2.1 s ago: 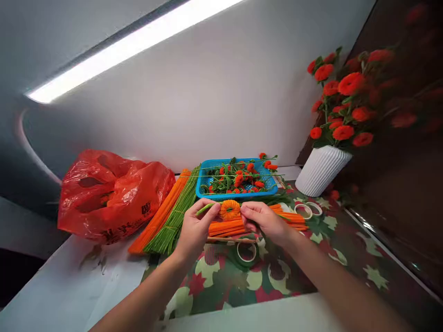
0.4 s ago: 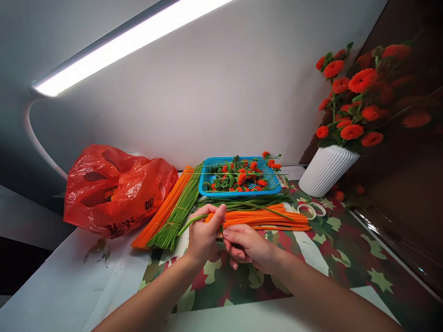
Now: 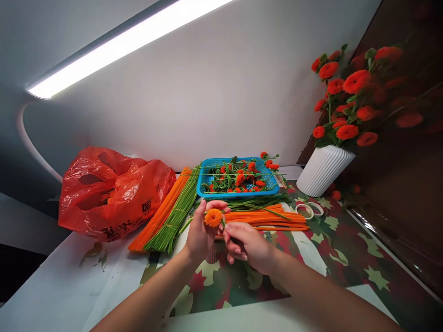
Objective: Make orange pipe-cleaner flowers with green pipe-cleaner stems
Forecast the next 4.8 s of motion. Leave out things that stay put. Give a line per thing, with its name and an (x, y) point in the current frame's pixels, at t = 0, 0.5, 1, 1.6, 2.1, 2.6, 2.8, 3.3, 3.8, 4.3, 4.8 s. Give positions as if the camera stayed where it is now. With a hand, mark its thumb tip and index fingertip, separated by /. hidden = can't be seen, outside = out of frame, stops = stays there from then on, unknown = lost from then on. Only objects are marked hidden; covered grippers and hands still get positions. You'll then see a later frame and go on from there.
orange pipe-cleaner flower with green stem: (214, 219) (218, 220) (229, 208) (234, 220) (240, 216) (227, 213) (222, 214) (224, 212) (226, 213) (223, 210) (235, 266)
left hand: (209, 199)/(224, 207) (230, 225)/(229, 214) (222, 203)/(215, 220) (228, 209)/(220, 228) (226, 211)/(229, 220) (220, 204)/(215, 224) (213, 198)/(206, 217) (216, 204)/(221, 205) (220, 203)/(223, 209) (218, 201)/(217, 205) (232, 261)/(231, 262)
right hand: (224, 225)/(227, 241) (233, 217)/(240, 231) (239, 210)/(241, 225) (232, 213)/(231, 213) (238, 207)/(236, 208) (233, 211)/(238, 231) (235, 216)/(242, 237) (237, 213)/(241, 235) (238, 212)/(235, 215) (234, 211)/(232, 213) (242, 253)/(235, 259)

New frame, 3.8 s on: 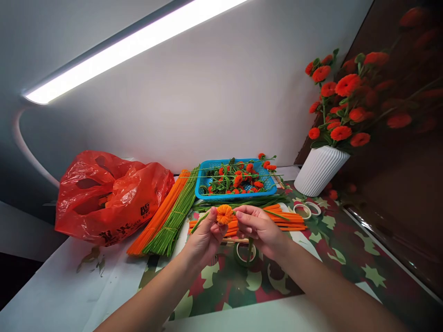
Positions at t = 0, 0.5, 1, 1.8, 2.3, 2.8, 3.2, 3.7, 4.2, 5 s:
orange pipe-cleaner flower with green stem: (224, 215) (221, 212) (233, 267) (232, 229) (230, 233) (228, 233) (232, 238) (234, 239) (232, 224) (236, 223)
left hand: (218, 205)/(221, 211) (216, 202)/(215, 207) (231, 262)/(230, 263) (239, 228)/(250, 220) (229, 223)/(235, 207) (227, 214)/(232, 213) (229, 214)/(234, 216) (227, 240)/(241, 231) (227, 225)/(240, 220) (235, 225)/(233, 228)
right hand: (236, 213)/(233, 216) (232, 213)/(230, 214) (241, 254)/(234, 260) (240, 225)/(236, 223) (234, 229)/(238, 239) (227, 226)/(229, 236) (229, 223)/(232, 234) (226, 234)/(228, 240) (234, 220)/(235, 224) (237, 215)/(238, 214)

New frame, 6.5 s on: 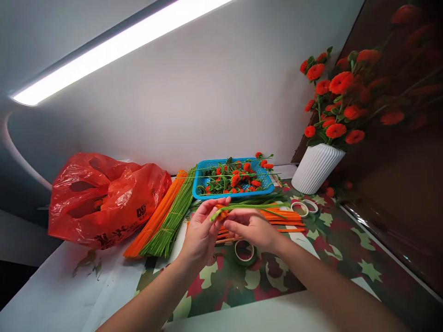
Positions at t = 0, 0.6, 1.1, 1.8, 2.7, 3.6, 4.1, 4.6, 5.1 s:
left hand: (219, 208)/(218, 203) (226, 213)/(224, 206) (226, 216)/(223, 203) (226, 217)/(228, 212) (228, 216)/(229, 217) (227, 212)/(225, 220) (229, 213)/(228, 218) (226, 211)/(228, 208) (222, 220)/(224, 224)
right hand: (222, 226)/(225, 232) (229, 215)/(227, 216) (232, 210)/(232, 216) (231, 213)/(229, 210) (232, 213)/(232, 216) (233, 217)/(224, 219) (233, 217)/(229, 217) (239, 213)/(227, 217) (228, 213)/(242, 214)

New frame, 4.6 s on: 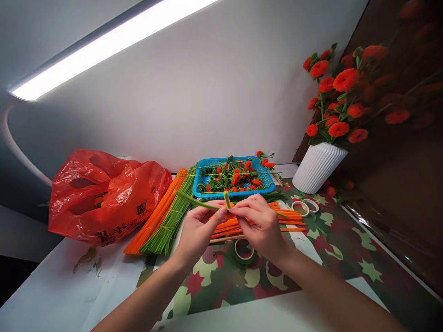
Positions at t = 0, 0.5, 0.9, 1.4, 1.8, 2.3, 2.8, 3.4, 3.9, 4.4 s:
orange pipe-cleaner flower with green stem: (228, 208) (226, 209) (222, 206) (224, 210) (230, 215) (236, 236) (224, 218) (230, 216) (230, 218) (228, 211)
left hand: (227, 209)/(229, 207) (223, 218)/(225, 222) (223, 209)/(221, 214) (225, 213)/(225, 217) (224, 232)/(234, 231) (235, 225)/(238, 214) (221, 207)/(229, 206) (228, 216)/(227, 212) (231, 214)/(229, 210) (230, 221)/(218, 214)
right hand: (240, 211)/(228, 215) (229, 212)/(243, 213) (236, 206)/(242, 204) (232, 211)/(229, 218) (229, 220)/(225, 226) (229, 218)/(218, 204) (234, 206)/(235, 210) (234, 217)/(229, 224) (239, 219)/(237, 218) (242, 219)/(227, 219)

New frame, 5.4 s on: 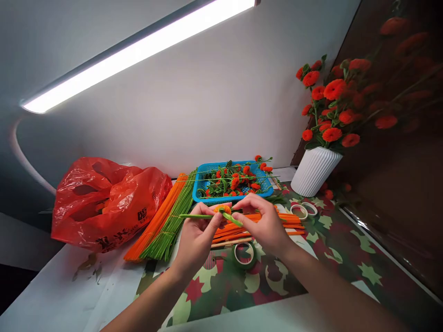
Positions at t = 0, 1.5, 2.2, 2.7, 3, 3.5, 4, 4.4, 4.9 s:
orange pipe-cleaner flower with green stem: (223, 212) (222, 223) (223, 206) (225, 213) (232, 223) (227, 217) (228, 224) (226, 217) (223, 212)
left hand: (222, 214)/(214, 221) (237, 226)/(226, 226) (221, 211)/(223, 206) (224, 215)/(225, 207) (232, 219)/(233, 219) (227, 214)/(226, 214) (230, 216)/(228, 218) (229, 217)/(226, 216) (222, 212)/(221, 211)
right hand: (232, 214)/(234, 214) (226, 224)/(223, 227) (237, 213)/(235, 214) (233, 223)/(228, 220) (231, 222)/(235, 231) (230, 215)/(232, 209) (233, 221)/(238, 222) (236, 220)/(226, 223) (231, 217)/(230, 220)

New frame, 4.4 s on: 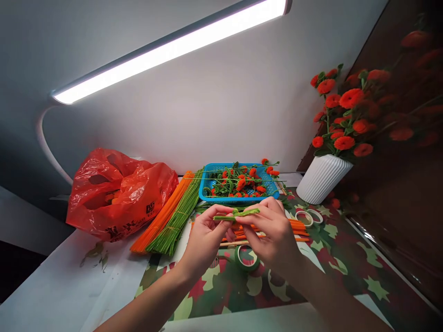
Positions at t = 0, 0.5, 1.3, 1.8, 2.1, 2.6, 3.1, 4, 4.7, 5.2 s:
orange pipe-cleaner flower with green stem: (235, 217) (232, 211) (227, 212) (228, 210) (228, 211) (227, 209) (230, 212) (229, 213) (234, 223) (238, 208)
left hand: (238, 217)/(235, 215) (231, 211)/(229, 211) (225, 219)/(225, 223) (225, 207)/(224, 215) (226, 210)/(226, 215) (223, 212)/(222, 220) (230, 212)/(225, 216) (227, 209)/(227, 217) (236, 218)/(227, 223) (236, 228)/(231, 209)
right hand: (245, 220)/(235, 222) (240, 217)/(238, 220) (231, 215)/(232, 226) (233, 221)/(231, 220) (234, 216)/(233, 222) (234, 219)/(231, 224) (229, 219)/(232, 221) (234, 216)/(235, 223) (234, 217)/(233, 220) (248, 207)/(249, 213)

